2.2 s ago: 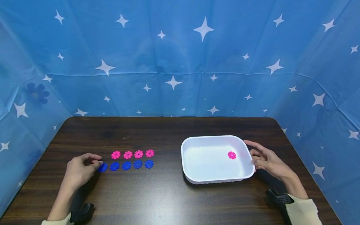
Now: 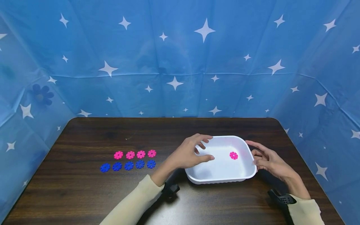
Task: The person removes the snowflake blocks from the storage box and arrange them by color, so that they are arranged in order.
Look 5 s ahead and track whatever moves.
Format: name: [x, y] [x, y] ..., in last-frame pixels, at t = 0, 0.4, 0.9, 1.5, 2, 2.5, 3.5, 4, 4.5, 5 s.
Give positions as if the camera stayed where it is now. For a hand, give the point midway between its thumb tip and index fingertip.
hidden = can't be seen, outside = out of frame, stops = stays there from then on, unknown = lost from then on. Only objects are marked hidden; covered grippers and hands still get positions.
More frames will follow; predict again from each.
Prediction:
pink snowflake block: [234, 156] [234, 156] [234, 156] [232, 158] [226, 162] [226, 164] [228, 164] [216, 158] [192, 151] [169, 145]
left hand: [207, 145] [218, 151] [226, 157] [226, 158] [220, 158] [218, 161] [218, 158] [208, 153] [186, 148] [163, 142]

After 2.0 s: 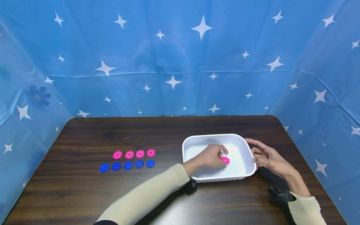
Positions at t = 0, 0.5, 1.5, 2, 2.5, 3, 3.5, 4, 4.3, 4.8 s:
pink snowflake block: [226, 161] [225, 162] [227, 162] [215, 156] [192, 150] [168, 145] [138, 143] [115, 145] [107, 149] [107, 154]
left hand: [219, 157] [218, 159] [218, 157] [207, 152] [185, 146] [162, 141] [135, 139] [113, 140] [106, 144] [105, 150]

